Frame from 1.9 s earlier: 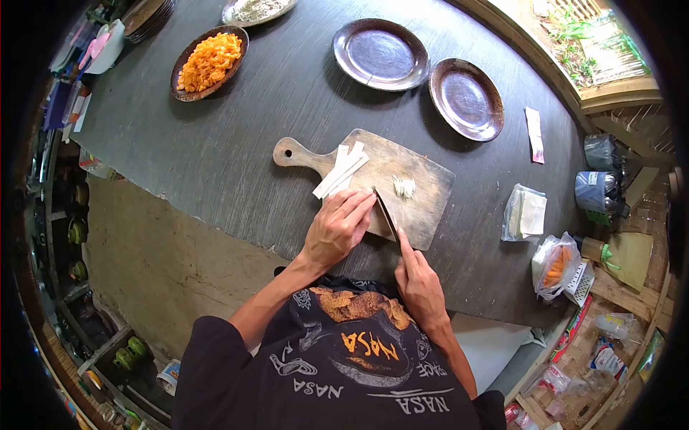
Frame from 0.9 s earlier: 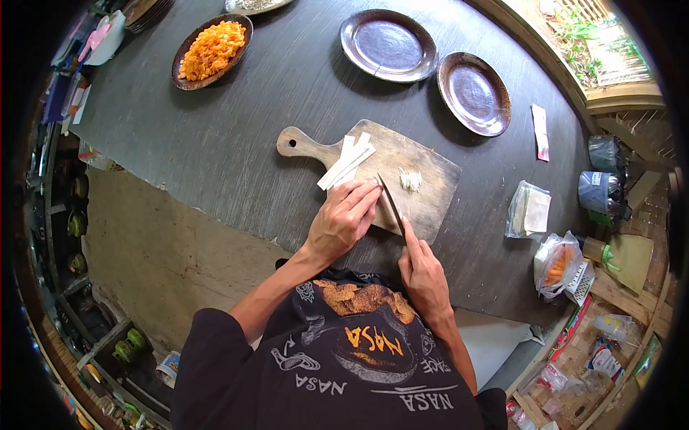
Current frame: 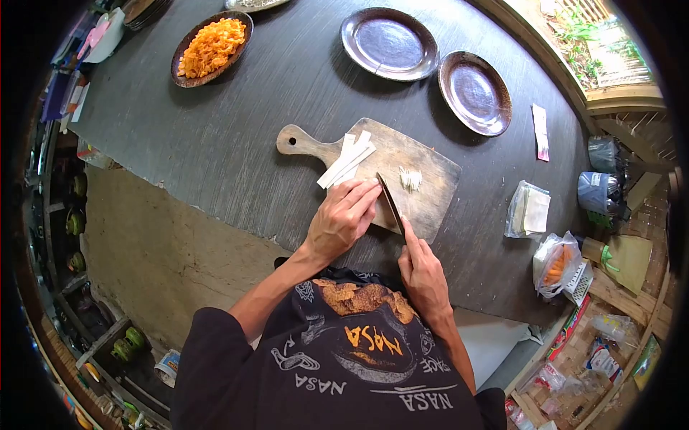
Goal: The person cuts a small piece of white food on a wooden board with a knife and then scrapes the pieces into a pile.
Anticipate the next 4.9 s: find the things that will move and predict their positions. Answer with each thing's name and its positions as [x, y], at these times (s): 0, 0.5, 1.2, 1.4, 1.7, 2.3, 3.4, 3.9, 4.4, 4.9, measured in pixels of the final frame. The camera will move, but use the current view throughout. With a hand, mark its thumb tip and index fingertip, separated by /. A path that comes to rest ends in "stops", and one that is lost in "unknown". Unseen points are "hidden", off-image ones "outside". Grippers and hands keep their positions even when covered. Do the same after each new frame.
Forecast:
kitchen knife with dark blade: [392, 204] [393, 204] [404, 211] [400, 211] [396, 211] [394, 207] [399, 211] [395, 207] [396, 211] [397, 212]
right hand: [402, 250]/[406, 214] [402, 250]/[405, 213] [414, 256]/[417, 220] [413, 255]/[417, 219] [410, 255]/[413, 220] [408, 247]/[408, 214] [417, 257]/[413, 224] [411, 248]/[410, 215] [415, 254]/[412, 222] [415, 254]/[412, 220]

